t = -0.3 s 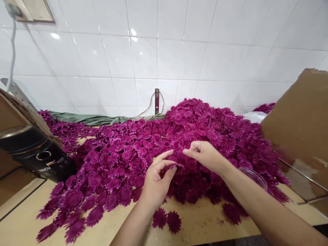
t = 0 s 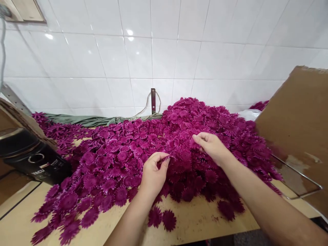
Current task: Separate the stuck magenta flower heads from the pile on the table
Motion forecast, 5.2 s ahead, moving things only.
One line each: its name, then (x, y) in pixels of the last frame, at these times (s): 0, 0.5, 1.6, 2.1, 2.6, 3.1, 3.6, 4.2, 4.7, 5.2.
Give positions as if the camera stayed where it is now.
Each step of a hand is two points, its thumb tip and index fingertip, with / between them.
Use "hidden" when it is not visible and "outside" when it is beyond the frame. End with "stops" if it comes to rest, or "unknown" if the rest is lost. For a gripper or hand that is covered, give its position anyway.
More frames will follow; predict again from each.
magenta flower head: hidden (173, 156) (178, 152) (178, 158) (176, 161) (171, 150) hidden hidden hidden hidden
magenta flower head: hidden hidden hidden hidden hidden (193, 141) (187, 149) (179, 155) (164, 147) hidden
left hand: (169, 158)/(173, 158) (172, 151)/(167, 162) (176, 159)/(176, 149) (174, 159)/(174, 152) (175, 161)/(172, 159) (170, 153)/(166, 151) (170, 159)/(170, 154) (177, 157)/(174, 158) (169, 147)/(165, 151) (176, 151)/(170, 163)
right hand: (190, 136)/(193, 141) (171, 161)/(170, 159) (182, 152)/(182, 153) (182, 157)/(180, 157) (180, 158)/(188, 169) (188, 145)/(191, 137) (181, 150)/(184, 158) (177, 157)/(182, 166) (189, 148)/(194, 156) (172, 159)/(169, 152)

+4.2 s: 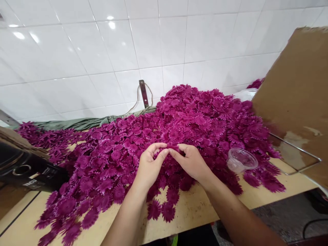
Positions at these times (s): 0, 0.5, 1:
magenta flower head: (171, 148) (156, 141) hidden
left hand: (168, 150)/(167, 151) (160, 140)/(157, 145) (168, 143)/(163, 156)
right hand: (169, 149)/(175, 159) (181, 139)/(188, 146) (164, 153)/(162, 146)

